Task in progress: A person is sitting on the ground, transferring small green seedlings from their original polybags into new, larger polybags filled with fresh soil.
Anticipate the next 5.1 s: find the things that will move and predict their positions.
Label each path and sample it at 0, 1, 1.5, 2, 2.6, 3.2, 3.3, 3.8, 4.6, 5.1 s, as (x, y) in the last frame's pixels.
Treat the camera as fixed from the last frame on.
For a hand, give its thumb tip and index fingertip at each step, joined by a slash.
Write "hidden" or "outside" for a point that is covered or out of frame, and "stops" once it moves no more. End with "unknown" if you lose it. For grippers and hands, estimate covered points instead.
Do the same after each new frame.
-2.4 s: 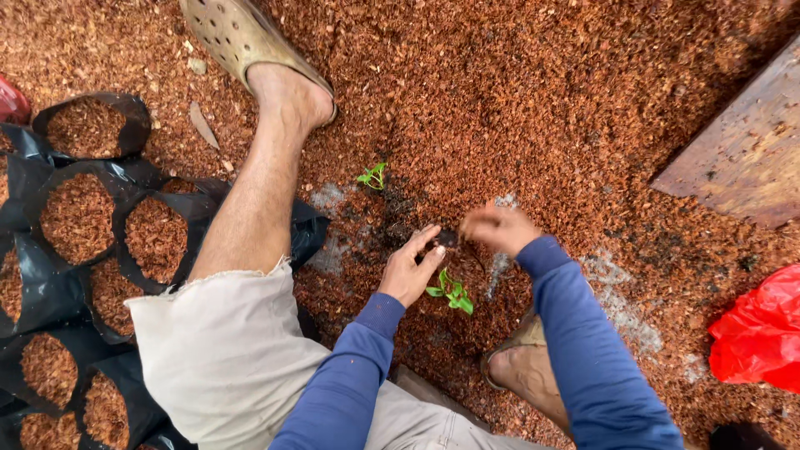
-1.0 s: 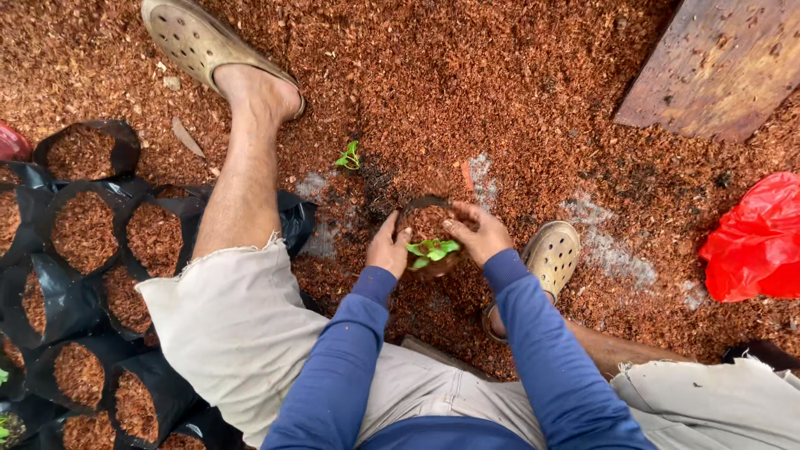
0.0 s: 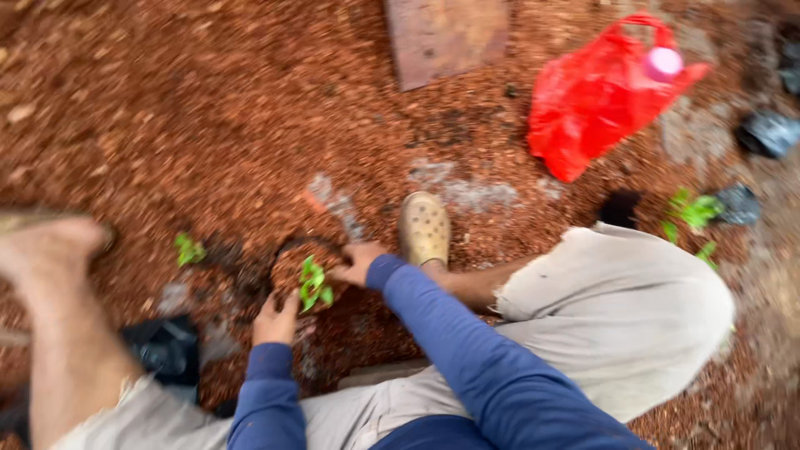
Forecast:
black polybag with leafy seedling: (308, 275) (633, 137) (654, 344) (708, 374) (717, 364) hidden hidden hidden hidden hidden
left hand: (316, 292)/(291, 297) (309, 293)/(296, 301) (303, 294)/(280, 298) (277, 298)/(260, 299) (267, 328)/(253, 327) (336, 349)/(319, 326) (348, 355)/(336, 336) (315, 349)/(306, 327) outside outside
right hand: (336, 277)/(343, 266) (690, 166)/(685, 185) (663, 377)/(648, 372) (695, 402)/(677, 401) (693, 384)/(669, 381) (518, 114)/(513, 105) (418, 182)/(417, 174) (299, 198)/(292, 175) (364, 239)/(358, 230) (358, 238)/(357, 233)

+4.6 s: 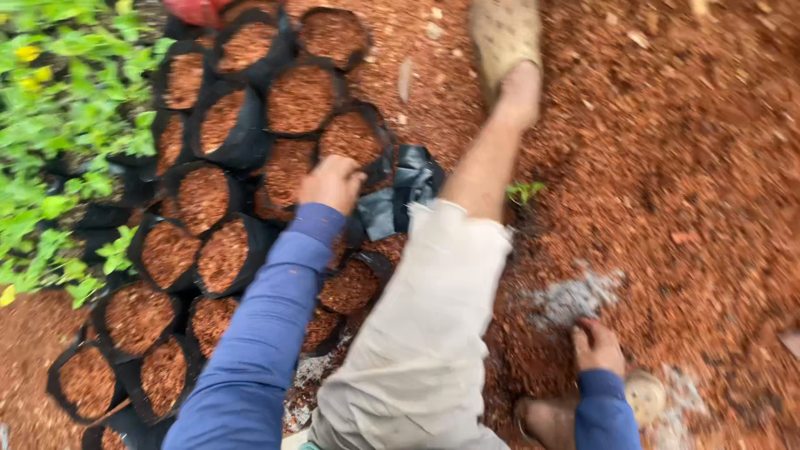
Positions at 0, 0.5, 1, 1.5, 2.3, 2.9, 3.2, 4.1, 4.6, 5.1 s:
black polybag filled with soil: hidden (410, 148) (576, 293) (543, 314) stops
small green seedling: (524, 194) (524, 194) (524, 194) (524, 194) (517, 187) (613, 260) (602, 281) (616, 311) (595, 329) (586, 304)
left hand: (361, 181)/(356, 175) (409, 149)/(407, 141) (578, 317)/(579, 319) (544, 294)/(543, 297) (522, 222)/(507, 202) (605, 322)/(606, 286) (602, 322)/(599, 300) (613, 331)/(612, 324) (582, 338)/(579, 328) (582, 325)/(590, 315)
right hand: (577, 336)/(581, 324) (590, 337)/(590, 331) (610, 340)/(600, 344) (586, 328)/(590, 317) (607, 333)/(604, 328) (621, 327)/(621, 310) (603, 343)/(600, 333) (726, 134)/(756, 114) (610, 293)/(637, 265) (643, 332)/(654, 314)

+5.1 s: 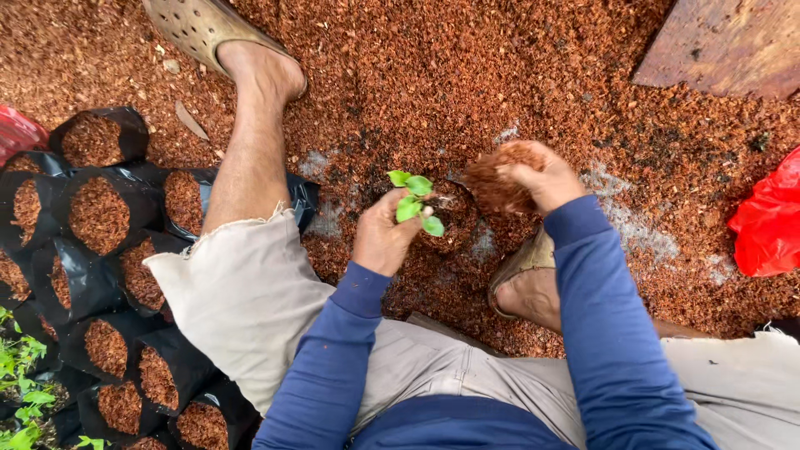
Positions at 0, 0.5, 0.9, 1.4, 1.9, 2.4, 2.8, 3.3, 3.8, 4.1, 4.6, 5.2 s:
small green seedling: (414, 201) (374, 223) (377, 218) (400, 211) (440, 212) (452, 220) (444, 210) (445, 202) (446, 238) (452, 250) (436, 235) (420, 228)
left hand: (427, 219)/(427, 206) (406, 228)/(400, 216) (412, 230)/(405, 217) (428, 226)/(423, 212) (438, 226)/(440, 218) (445, 234)/(450, 222) (468, 241)/(447, 218) (458, 243)/(457, 227) (456, 254)/(460, 247) (454, 252)/(467, 244) (443, 245)/(449, 230) (437, 243)/(434, 231)
right hand: (497, 180)/(504, 156) (443, 213)/(442, 196) (448, 231)/(449, 227) (457, 233)/(457, 217) (466, 238)/(475, 222) (465, 232)/(457, 219) (542, 159)/(563, 149) (424, 110)/(430, 83) (460, 191)/(463, 167) (416, 237)/(417, 222) (473, 244)/(460, 217) (464, 244)/(455, 226)

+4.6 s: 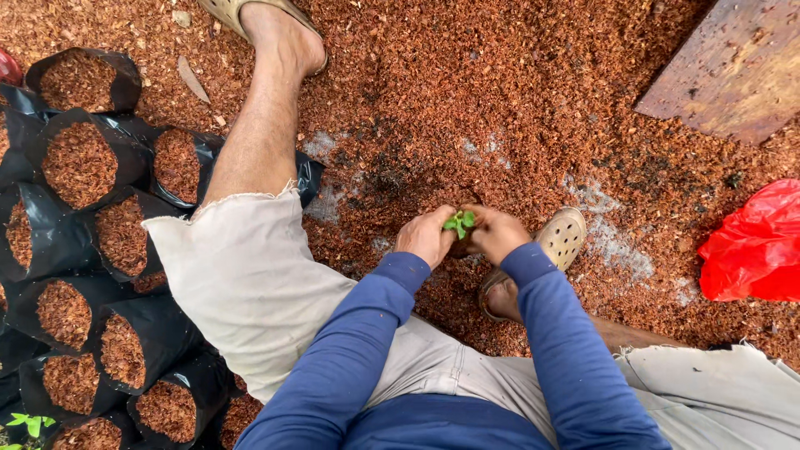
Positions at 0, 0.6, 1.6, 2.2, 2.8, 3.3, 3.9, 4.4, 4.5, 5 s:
black polybag filled with soil: (460, 235) (460, 235) (460, 235) (460, 235) (460, 235) (453, 232) (458, 234) (438, 206) (438, 211) (440, 226)
small green seedling: (459, 222) (447, 213) (447, 213) (447, 213) (447, 213) (443, 218) (447, 226) (458, 181) (455, 187) (460, 226)
left hand: (448, 240)/(454, 226) (443, 236)/(440, 225) (444, 247)/(442, 211) (450, 226)/(443, 219) (441, 229)/(436, 207) (428, 224)/(434, 207) (442, 221)/(448, 205) (469, 231)/(463, 219) (467, 234)/(461, 219) (470, 255)/(468, 229)
right hand: (479, 241)/(468, 213) (468, 241)/(460, 223) (492, 233)/(492, 197) (472, 240)/(467, 212) (463, 230)/(460, 218) (467, 217)/(473, 215) (452, 215)/(455, 203) (410, 93)/(406, 74) (426, 118)/(421, 103) (489, 219)/(488, 204)

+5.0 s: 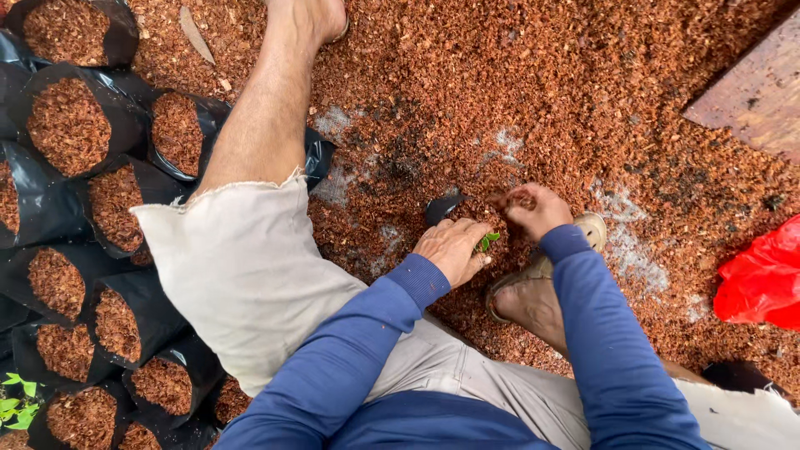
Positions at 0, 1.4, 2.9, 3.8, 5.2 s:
small green seedling: (488, 240) (461, 234) (474, 227) (474, 227) (479, 243)
left hand: (490, 265)/(490, 234) (437, 220)/(428, 211) (483, 253)/(484, 219) (460, 245)/(437, 200) (452, 220)/(460, 196)
right hand: (509, 220)/(511, 204) (486, 231)/(498, 216) (508, 252)/(511, 222) (480, 272)/(482, 249) (485, 218)/(494, 204)

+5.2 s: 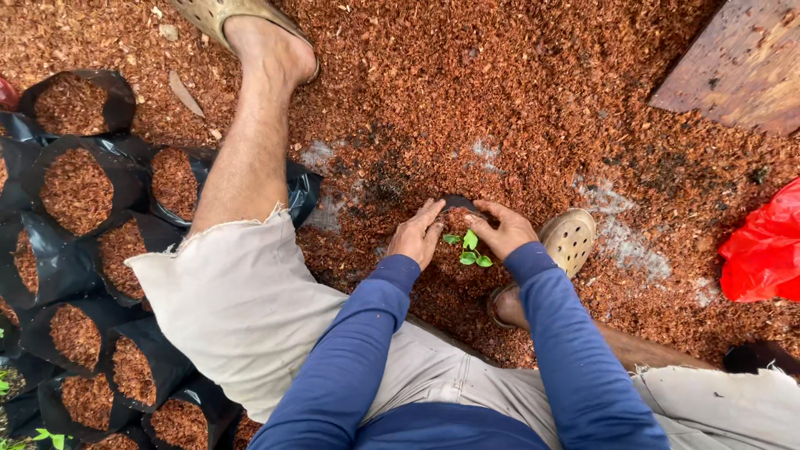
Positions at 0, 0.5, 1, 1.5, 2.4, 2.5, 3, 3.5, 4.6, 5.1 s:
black polybag filled with soil: (460, 231) (460, 231) (452, 226) (452, 225) (458, 232) (455, 235) (462, 220) (453, 220) (430, 208) outside
small green seedling: (468, 249) (464, 252) (476, 266) (467, 258) (462, 255) (459, 259) (475, 230) (457, 221) (437, 210) outside
left hand: (438, 230)/(443, 206) (447, 225)/(452, 200) (478, 253)/(486, 240) (459, 252)/(466, 239) (461, 224)/(452, 202) (452, 227)/(447, 202) (448, 221)/(423, 213) (436, 228)/(417, 225) (419, 219)/(396, 218) (462, 216)/(461, 219)
right hand: (468, 225)/(477, 210) (468, 225)/(471, 211) (508, 250)/(489, 231) (467, 231)/(469, 211) (470, 237)/(480, 218) (474, 243)/(485, 221) (485, 237)/(497, 221) (486, 218)/(498, 205) (477, 230)/(475, 231) outside

